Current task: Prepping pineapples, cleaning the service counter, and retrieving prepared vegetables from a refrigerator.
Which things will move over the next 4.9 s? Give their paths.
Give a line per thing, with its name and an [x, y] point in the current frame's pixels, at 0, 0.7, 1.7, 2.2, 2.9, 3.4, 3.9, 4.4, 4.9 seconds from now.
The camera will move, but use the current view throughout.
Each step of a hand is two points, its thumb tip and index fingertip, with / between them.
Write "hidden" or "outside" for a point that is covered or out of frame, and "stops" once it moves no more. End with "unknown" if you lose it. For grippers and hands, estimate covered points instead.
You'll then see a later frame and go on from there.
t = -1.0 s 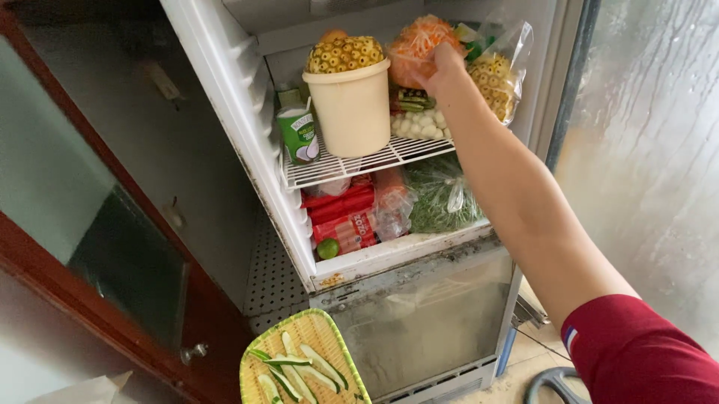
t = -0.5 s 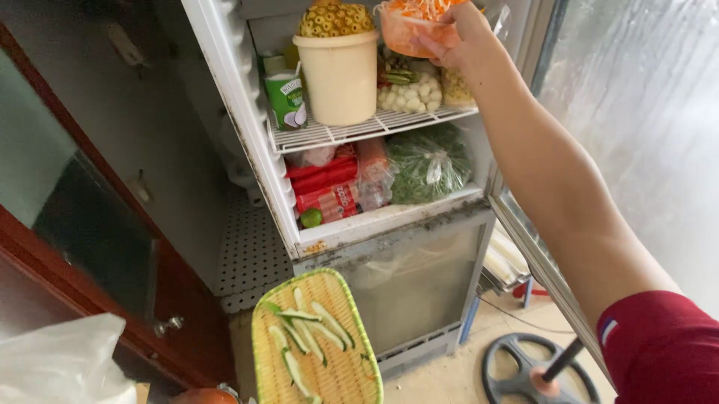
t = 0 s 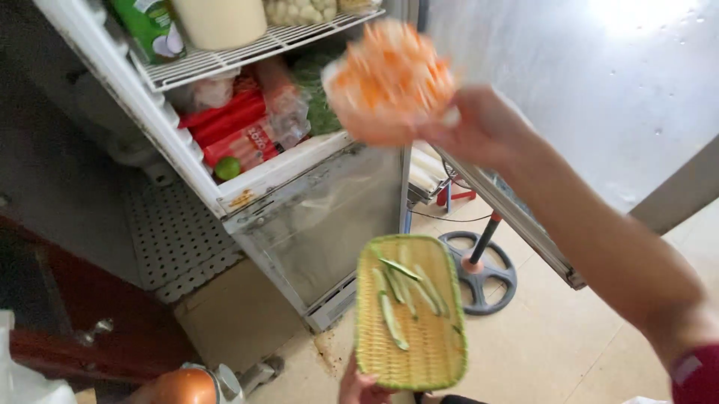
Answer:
bowl of shredded carrot and radish: [389, 85] outside outside outside outside outside outside outside outside
woven tray with cucumber slices: hidden [656, 320] [615, 211] [650, 146] [677, 97] [688, 45] outside outside outside
fogged glass refrigerator door: [567, 112] [521, 123] [539, 149] hidden hidden hidden hidden hidden hidden
right hand: [447, 98]/[419, 90] outside outside outside outside outside outside outside outside

